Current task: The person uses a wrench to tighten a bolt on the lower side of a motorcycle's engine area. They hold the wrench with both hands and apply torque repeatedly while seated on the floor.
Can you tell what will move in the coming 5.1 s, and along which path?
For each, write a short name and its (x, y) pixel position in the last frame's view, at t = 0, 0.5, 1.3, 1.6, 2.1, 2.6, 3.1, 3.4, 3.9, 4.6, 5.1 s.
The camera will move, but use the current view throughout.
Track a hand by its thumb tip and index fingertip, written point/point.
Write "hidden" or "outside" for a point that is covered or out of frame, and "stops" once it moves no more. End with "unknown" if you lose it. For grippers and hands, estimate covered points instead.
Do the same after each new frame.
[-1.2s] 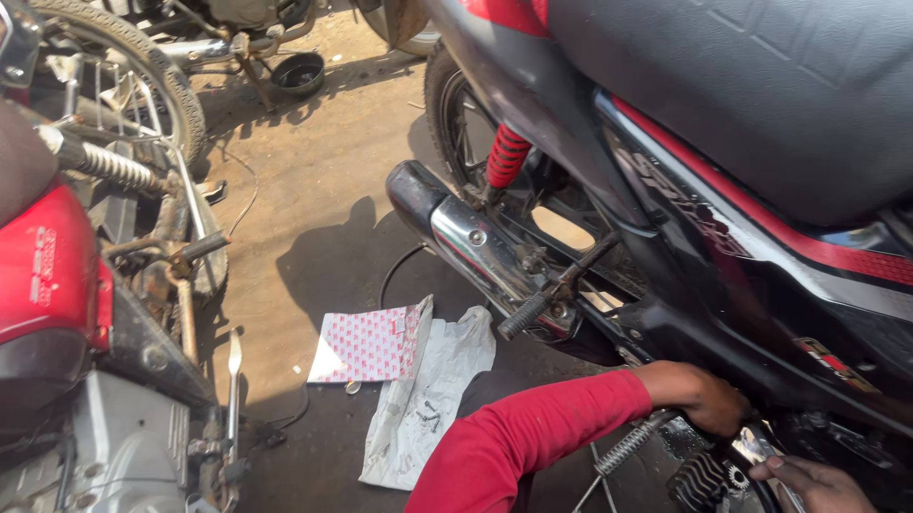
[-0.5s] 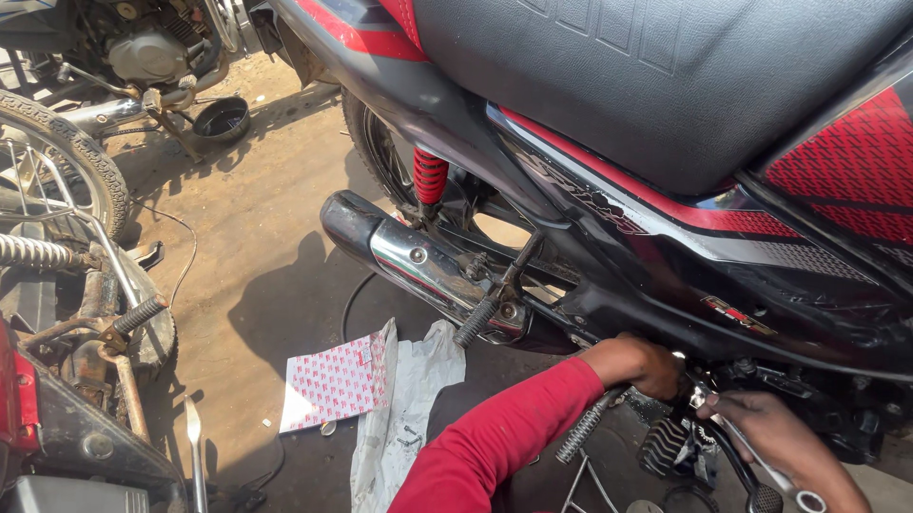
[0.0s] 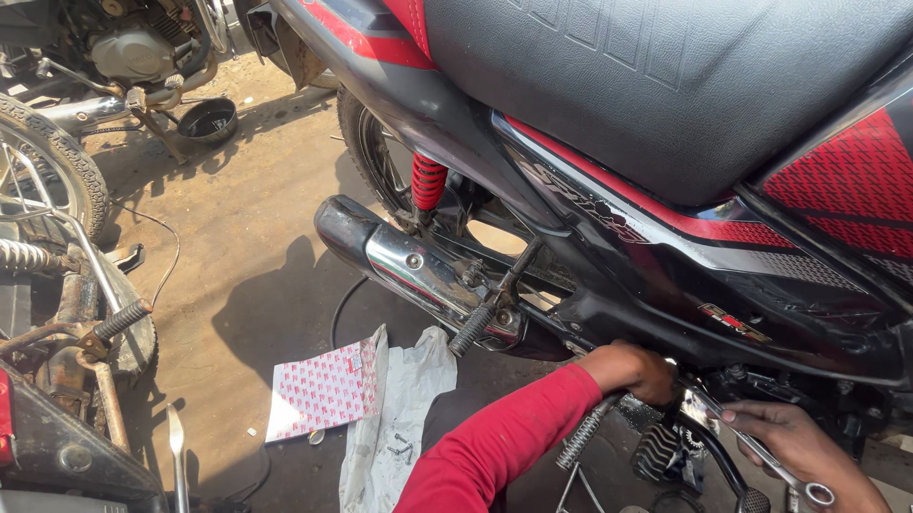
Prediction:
silver combination wrench: (756, 447) (755, 445) (720, 461) (707, 468) (703, 471) (662, 452) (669, 450) (637, 452) (661, 456) (693, 463) (636, 445)
left hand: (665, 395)/(657, 389) (656, 396)/(650, 389) (635, 393)/(637, 378) (606, 393)/(606, 378) (611, 395)/(622, 379) (614, 396)/(613, 384) (622, 395)/(626, 380) (618, 396)/(612, 381) (635, 390)/(630, 375) (647, 401)/(638, 394) (654, 423)/(647, 421)
right hand: (726, 415)/(722, 416) (737, 427)/(729, 421) (693, 431)/(676, 427) (682, 439)/(673, 437) (682, 439)/(673, 442) (652, 420)/(643, 424) (652, 422)/(642, 426) (636, 413)/(628, 412) (645, 409)/(633, 417) (681, 446)/(676, 419) (632, 424)/(673, 413)

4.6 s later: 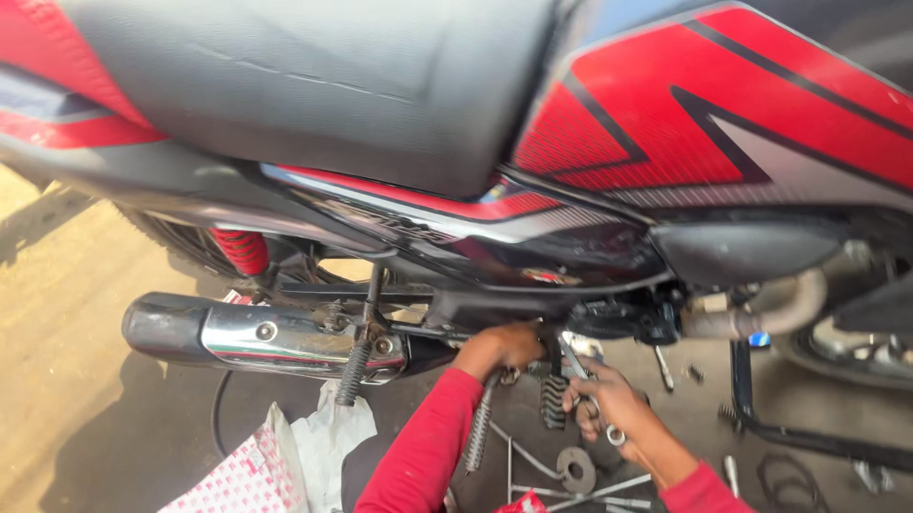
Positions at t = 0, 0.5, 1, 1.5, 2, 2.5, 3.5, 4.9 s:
silver combination wrench: (591, 390) (546, 398) (548, 396) (595, 387) (576, 398) (566, 408) (598, 373) hidden
left hand: (542, 355)/(534, 351) (554, 371)/(550, 371) (534, 358)/(530, 354) (527, 361)/(527, 357) (535, 359)/(533, 359) (542, 362)/(542, 354) (518, 354)/(521, 351) (511, 335)/(512, 313)
right hand: (576, 382)/(567, 360) (536, 382)/(563, 356) (544, 380)/(552, 350) (580, 373)/(572, 346) (563, 384)/(564, 351) (562, 394)/(566, 362) (585, 362)/(566, 335) (685, 385)/(677, 364)

